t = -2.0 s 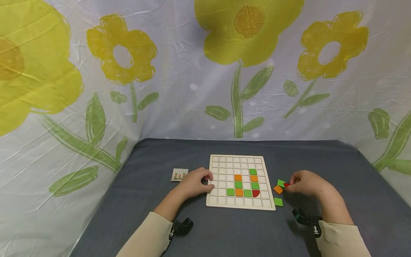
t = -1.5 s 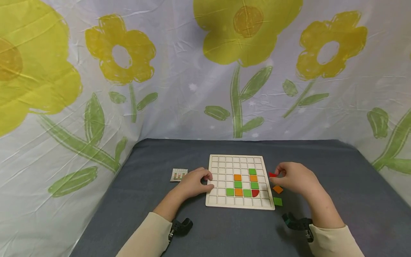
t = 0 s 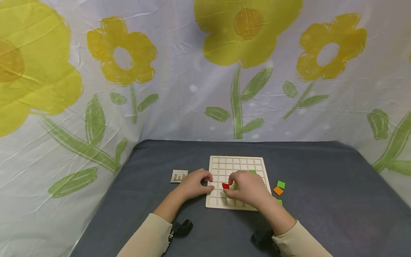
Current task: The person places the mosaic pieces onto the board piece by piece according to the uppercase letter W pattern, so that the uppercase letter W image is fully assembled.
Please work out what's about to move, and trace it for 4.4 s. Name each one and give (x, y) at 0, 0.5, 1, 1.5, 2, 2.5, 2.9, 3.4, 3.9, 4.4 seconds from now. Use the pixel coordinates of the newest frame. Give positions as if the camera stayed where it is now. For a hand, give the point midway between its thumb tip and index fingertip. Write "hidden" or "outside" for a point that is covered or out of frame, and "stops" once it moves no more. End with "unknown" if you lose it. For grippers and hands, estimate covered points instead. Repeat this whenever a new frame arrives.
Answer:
right hand: (223, 188) (219, 193) (217, 191) (218, 192) (217, 193) (218, 192) (220, 188) (235, 176) (256, 168) (270, 175)

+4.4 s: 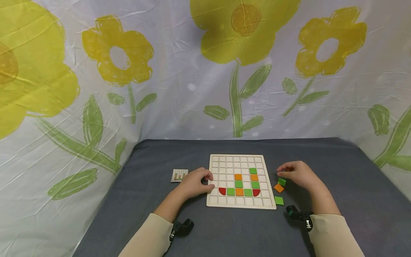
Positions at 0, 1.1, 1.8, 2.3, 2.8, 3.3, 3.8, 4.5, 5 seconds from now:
green square tile: (282, 182) (280, 175) (261, 160) (245, 162) (230, 173) (224, 182) stops
right hand: (271, 173) (275, 176) (258, 162) (241, 165) (227, 174) (220, 181) (219, 184) (217, 184) (219, 178)

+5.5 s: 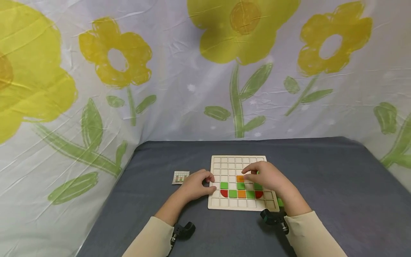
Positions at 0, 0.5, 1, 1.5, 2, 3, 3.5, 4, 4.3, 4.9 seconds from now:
orange square tile: (283, 189) (283, 189) (283, 189) (281, 184) (281, 175) (261, 161) (243, 162) (230, 170) (226, 175) (224, 179)
right hand: (238, 175) (259, 172) (273, 184) (276, 185) (276, 176) (258, 162) (240, 164) (226, 170) (222, 174) (221, 178)

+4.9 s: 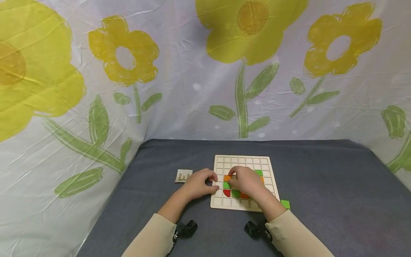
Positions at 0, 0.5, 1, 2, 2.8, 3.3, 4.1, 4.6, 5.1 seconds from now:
green square tile: (286, 204) (286, 204) (286, 204) (286, 204) (286, 204) (286, 204) (285, 203) (289, 192) (280, 178)
right hand: (224, 178) (223, 177) (224, 176) (249, 172) (273, 170) (279, 190) (282, 203) (286, 193) (277, 181)

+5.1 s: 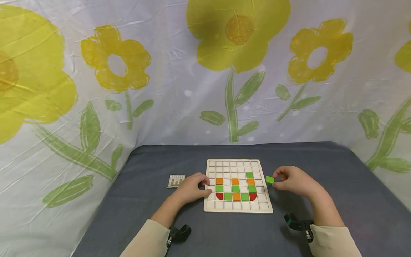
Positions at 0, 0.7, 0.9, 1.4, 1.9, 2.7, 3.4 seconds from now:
green square tile: (270, 179) (249, 173) (241, 172) (224, 171) (220, 174) (218, 174) hidden
right hand: (267, 182) (247, 175) (239, 173) (223, 172) (219, 174) (216, 173) unknown

